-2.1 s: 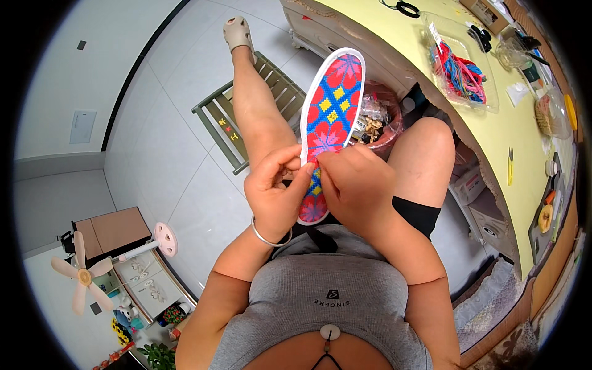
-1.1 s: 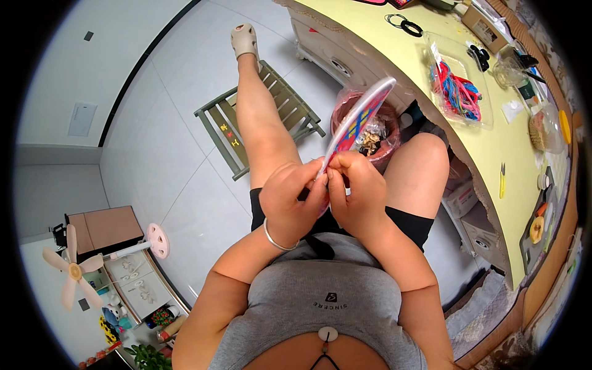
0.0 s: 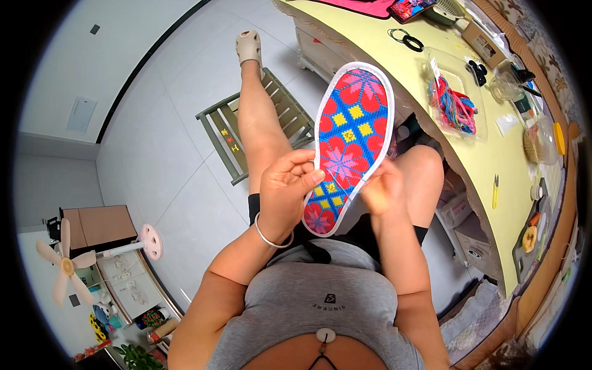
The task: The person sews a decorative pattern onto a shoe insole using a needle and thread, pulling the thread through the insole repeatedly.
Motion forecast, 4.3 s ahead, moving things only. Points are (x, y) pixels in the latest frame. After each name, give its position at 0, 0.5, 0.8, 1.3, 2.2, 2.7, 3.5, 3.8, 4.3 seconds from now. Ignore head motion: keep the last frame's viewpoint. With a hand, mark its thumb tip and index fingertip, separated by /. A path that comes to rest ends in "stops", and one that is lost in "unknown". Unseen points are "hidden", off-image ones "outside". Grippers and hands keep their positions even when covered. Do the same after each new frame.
embroidered floral insole: (346, 151) (341, 151) (337, 150) (286, 151) (350, 163) (350, 163) (341, 154) (343, 155) (315, 147)
needle with blue thread: (347, 190) (410, 158) (353, 169) (321, 170) hidden hidden (339, 172) (327, 175) (430, 165)
left hand: (320, 174)/(319, 153) (318, 173)/(317, 158) (314, 170)/(322, 159) (282, 153)/(315, 158) (321, 186)/(327, 173) (326, 185)/(325, 171) (320, 179)/(322, 167) (321, 181)/(322, 167) (301, 169)/(299, 157)
right hand: (379, 149)/(370, 141) (447, 144)/(444, 141) (355, 167)/(353, 163) (330, 178)/(330, 171) (342, 170)/(340, 152) (344, 166)/(340, 151) (344, 175)/(348, 167) (340, 180)/(340, 175) (462, 171)/(463, 159)

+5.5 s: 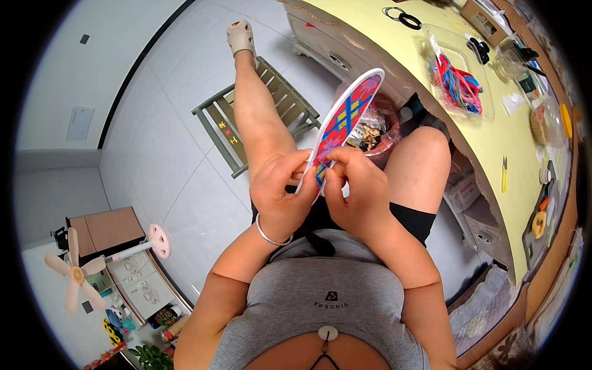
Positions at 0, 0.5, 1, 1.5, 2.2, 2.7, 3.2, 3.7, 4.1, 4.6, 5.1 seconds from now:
embroidered floral insole: (337, 137) (334, 137) (340, 148) (270, 141) (272, 142) (318, 141) (347, 146) (343, 140) (311, 130) (330, 135) (330, 135)
needle with blue thread: (326, 166) (358, 173) (351, 179) (363, 155) (307, 160) (313, 162) (318, 163) (323, 165) (456, 152) (324, 157) (321, 161)
left hand: (309, 166)/(307, 154) (308, 161)/(305, 139) (310, 166)/(313, 144) (272, 145)/(297, 144) (268, 145)/(305, 148) (301, 162)/(309, 147) (319, 170)/(322, 155) (319, 165)/(319, 152) (297, 154)/(294, 142) (310, 167)/(303, 149) (313, 167)/(305, 151)
right hand: (330, 169)/(331, 161) (370, 140)/(369, 136) (386, 130)/(381, 126) (383, 140)/(381, 133) (314, 173)/(318, 167) (327, 162)/(326, 158) (337, 158)/(338, 138) (335, 173)/(335, 168) (494, 153)/(489, 146) (333, 166)/(333, 160) (328, 171)/(330, 165)

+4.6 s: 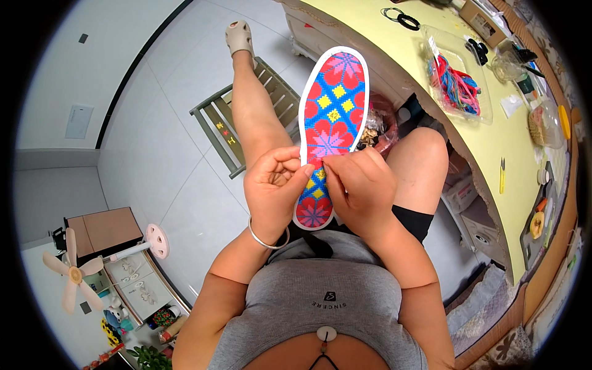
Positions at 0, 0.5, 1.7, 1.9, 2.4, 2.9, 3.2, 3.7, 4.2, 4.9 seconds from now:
embroidered floral insole: (328, 137) (329, 137) (350, 154) (315, 136) (272, 142) (269, 143) (280, 144) (345, 149) (335, 142) (305, 131)
needle with blue thread: (322, 159) (320, 163) (389, 150) (398, 149) (313, 159) (307, 159) (308, 161) hidden hidden (428, 150)
left hand: (309, 168)/(302, 151) (311, 169)/(303, 153) (317, 172)/(319, 151) (290, 163)/(297, 146) (272, 146)/(301, 146) (275, 147)/(303, 147) (285, 156)/(307, 148) (319, 179)/(319, 164) (313, 173)/(312, 156) (291, 158)/(288, 144)
right hand: (331, 168)/(332, 162) (326, 173)/(328, 167) (358, 140)/(351, 135) (422, 132)/(420, 130) (332, 161)/(332, 154) (313, 165)/(319, 164) (318, 164)/(318, 160) (333, 166)/(334, 143) (355, 148)/(363, 133) (459, 148)/(459, 140)

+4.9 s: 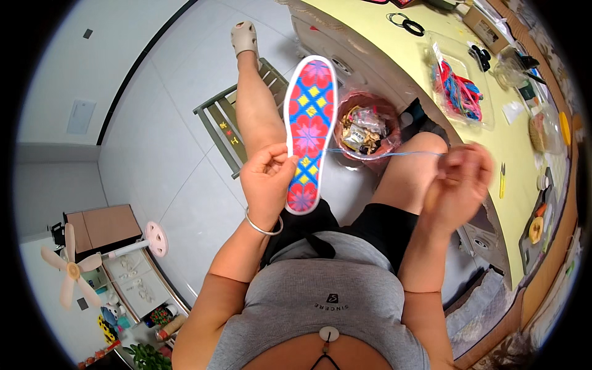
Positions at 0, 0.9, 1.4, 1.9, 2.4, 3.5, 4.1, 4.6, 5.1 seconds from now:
embroidered floral insole: (309, 132) (333, 141) (334, 141) (344, 138) (352, 150) (280, 145) (284, 145) (339, 148) (335, 141)
needle with blue thread: (430, 154) (323, 163) (323, 163) (326, 167) (337, 189) (316, 163) (315, 164) (323, 164) (330, 163)
left hand: (295, 159)/(292, 146) (313, 173)/(309, 154) (315, 173)/(311, 155) (314, 173)/(311, 154) (320, 173)/(321, 149) (274, 146)/(312, 148) (271, 145)/(315, 152) (313, 171)/(315, 157) (315, 171)/(314, 154)
right hand: (461, 152)/(461, 144) (332, 171)/(333, 168) (332, 172)/(333, 173) (326, 172)/(331, 162) (341, 157)/(331, 147) (328, 174)/(328, 167) (322, 176)/(325, 171) (336, 165)/(335, 151) (348, 166)/(351, 159)

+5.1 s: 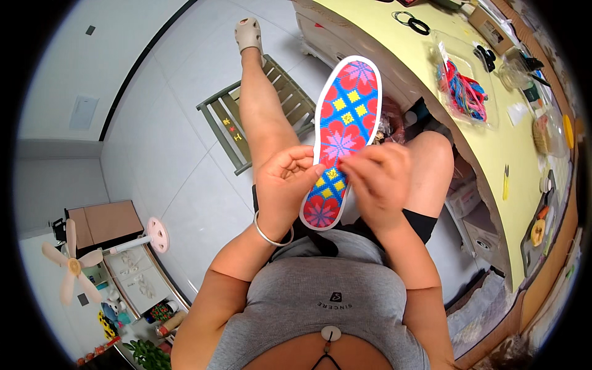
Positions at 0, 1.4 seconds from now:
right hand: (354, 164)/(358, 157) (336, 172)/(337, 167)

